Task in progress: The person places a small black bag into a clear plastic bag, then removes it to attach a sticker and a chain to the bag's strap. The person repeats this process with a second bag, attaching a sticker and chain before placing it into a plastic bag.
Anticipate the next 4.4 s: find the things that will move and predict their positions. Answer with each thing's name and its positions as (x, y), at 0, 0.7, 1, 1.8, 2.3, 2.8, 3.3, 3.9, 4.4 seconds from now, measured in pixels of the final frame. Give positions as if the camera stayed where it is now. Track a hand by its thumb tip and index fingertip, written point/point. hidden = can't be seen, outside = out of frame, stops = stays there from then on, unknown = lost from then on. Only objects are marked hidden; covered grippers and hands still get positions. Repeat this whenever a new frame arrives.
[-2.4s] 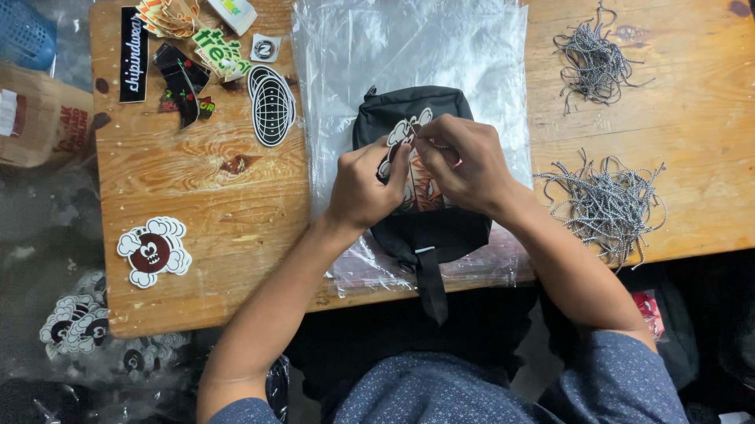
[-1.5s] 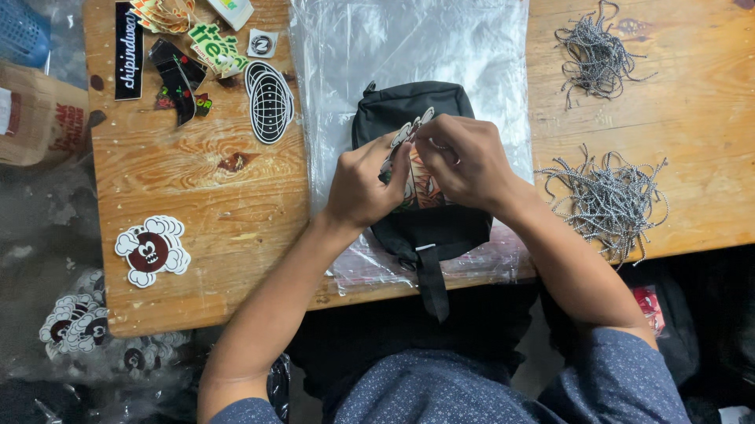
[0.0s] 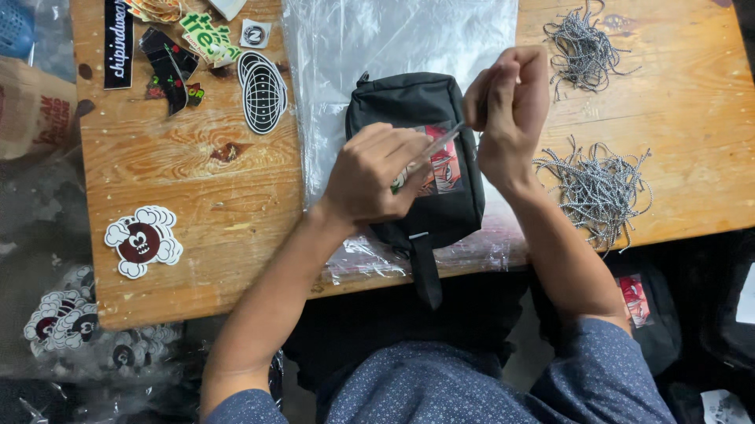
black pouch with anime print: (420, 165) (418, 152) (398, 78) (391, 64) stops
skull and crossbones tag with string: (425, 158) (475, 128) (497, 108) (442, 166) (440, 169) (429, 156) (426, 162) (426, 149) (435, 159)
left hand: (430, 163)/(430, 147) (372, 136)/(359, 139) (347, 66)/(337, 66) (399, 156)/(393, 160) (402, 159)/(400, 153) (385, 134)/(383, 141) (388, 123)/(379, 123) (391, 124)/(387, 120) (399, 126)/(396, 124)
right hand: (509, 65)/(494, 77) (476, 112)/(479, 110) (508, 52)/(500, 57) (421, 152)/(424, 151) (417, 146)/(414, 146) (443, 143)/(431, 142) (429, 138)/(428, 129) (430, 122)/(429, 118) (439, 98)/(427, 111)

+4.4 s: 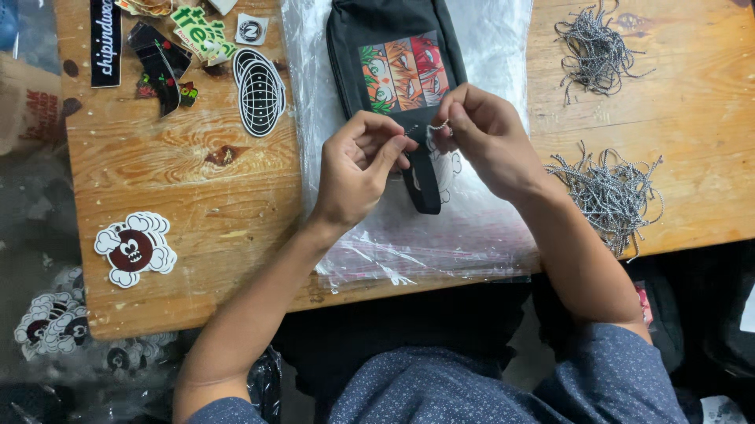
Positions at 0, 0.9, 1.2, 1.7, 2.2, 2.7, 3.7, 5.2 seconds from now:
skull and crossbones tag with string: (441, 168) (436, 159) (432, 174) (438, 188) (432, 182) (428, 185) (434, 183) (428, 187)
left hand: (404, 135)/(401, 132) (404, 134)/(397, 133) (405, 137)/(407, 133) (404, 139)/(404, 136) (401, 144)/(394, 132) (394, 140)/(403, 131) (411, 147)/(419, 151) (399, 143)/(407, 148)
right hand: (446, 104)/(434, 118) (455, 98)/(459, 86) (426, 122)/(426, 116) (400, 151)/(400, 139) (416, 136)/(416, 124) (419, 139)/(406, 148) (412, 148)/(419, 153) (408, 139)/(407, 137)

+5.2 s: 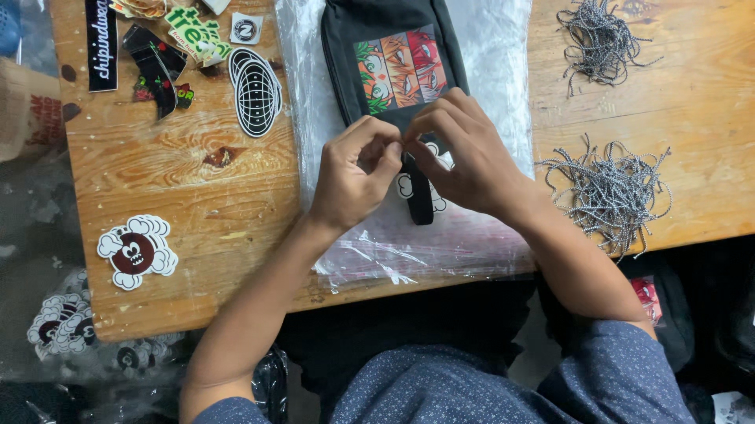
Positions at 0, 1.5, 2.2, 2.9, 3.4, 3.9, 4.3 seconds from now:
skull and crossbones tag with string: (429, 186) (409, 186) (431, 198) (435, 184) (437, 147) (387, 97) (383, 94)
left hand: (399, 141)/(407, 147) (400, 143)/(403, 146) (398, 153)/(399, 153) (392, 145)/(389, 152) (424, 165)/(389, 143) (405, 147)/(373, 132) (363, 109)/(313, 93)
right hand: (408, 137)/(407, 136) (423, 138)/(421, 129) (415, 136)/(418, 130) (436, 222)/(447, 158) (457, 161)/(456, 151) (468, 50)/(470, 50) (442, 73)/(464, 70)

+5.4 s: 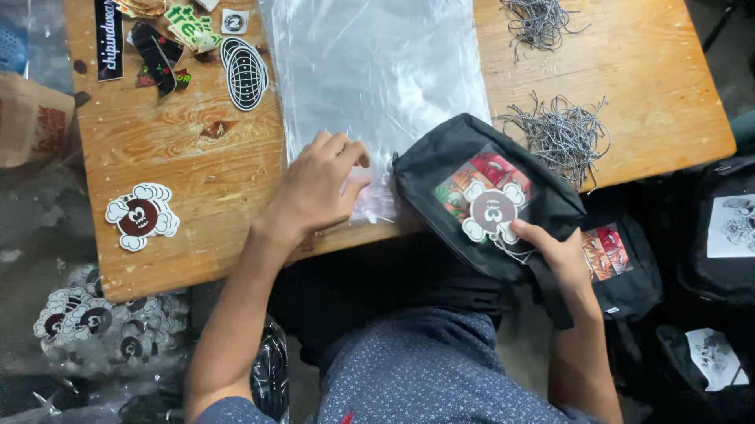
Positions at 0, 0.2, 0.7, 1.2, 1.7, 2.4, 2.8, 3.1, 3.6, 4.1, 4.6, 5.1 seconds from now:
black pouch with anime print: (487, 198) (486, 197) (503, 193) (541, 187) (470, 226) (424, 131) (417, 97) (412, 96) (412, 70) (408, 59) (401, 69) (401, 69)
skull and crossbones tag with string: (493, 212) (493, 216) (509, 208) (550, 203) (492, 230) (430, 149) (412, 105) (400, 98) (393, 67) (388, 60) (390, 74) (390, 74)
left hand: (367, 178)/(364, 167) (368, 198)/(363, 174) (362, 181)/(359, 169) (367, 171)/(356, 178) (376, 137)/(369, 144) (414, 154)/(421, 142) (412, 155)/(401, 142) (417, 172)/(419, 159) (346, 176)/(320, 133) (325, 175)/(316, 156) (324, 188)/(315, 161) (312, 234)/(353, 160)
right hand: (508, 222)/(530, 199) (507, 221)/(527, 204) (522, 208)/(541, 194) (573, 211)/(589, 173) (508, 228)/(510, 213) (434, 159)/(459, 139) (424, 142)/(432, 126) (428, 143)/(440, 133) (422, 111)/(423, 98) (413, 112)/(418, 106) (441, 169)/(436, 148) (476, 172)/(486, 145)

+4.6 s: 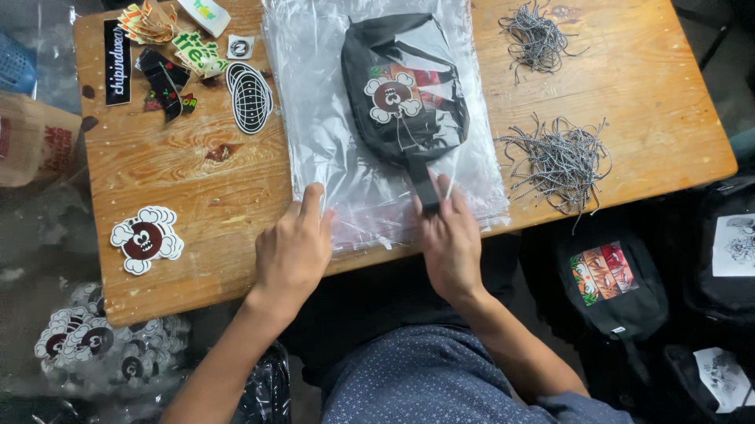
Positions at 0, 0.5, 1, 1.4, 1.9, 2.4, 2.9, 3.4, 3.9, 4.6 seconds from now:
left hand: (329, 217)/(320, 191) (316, 264)/(358, 192) (344, 230)/(371, 196) (336, 252)/(356, 198) (346, 235)/(375, 194) (337, 222)/(361, 178) (332, 238)/(360, 205) (395, 126)/(379, 71) (389, 133)/(371, 82) (145, 132)/(151, 122)
right hand: (445, 201)/(440, 178) (479, 201)/(489, 176) (486, 191)/(501, 170) (513, 196)/(501, 172) (490, 211)/(467, 175) (499, 224)/(474, 183) (493, 212)/(477, 202) (391, 119)/(392, 64) (385, 117)/(392, 63) (218, 118)/(210, 100)

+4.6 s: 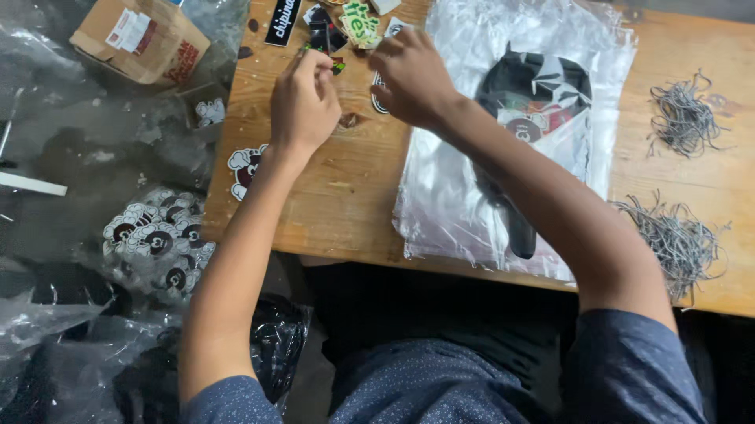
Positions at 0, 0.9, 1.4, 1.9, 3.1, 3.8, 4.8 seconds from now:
clear plastic bag: (513, 139) (513, 139) (513, 139) (516, 144) (551, 144) (550, 144) (537, 159)
black rectangular sticker with red and green print: (326, 33) (328, 30) (555, 128) (643, 218) (567, 133) (575, 125) (575, 125)
left hand: (320, 76)/(329, 69) (315, 34)/(338, 62) (537, 118)/(547, 121) (539, 244)/(553, 199) (605, 203)/(609, 208) (560, 208)/(570, 211) (413, 261)/(476, 219)
right hand: (374, 85)/(375, 67) (355, 52)/(346, 55) (606, 163)/(602, 144) (663, 256)/(683, 240) (537, 169)/(570, 144) (525, 209)/(561, 171) (608, 266)/(609, 266)

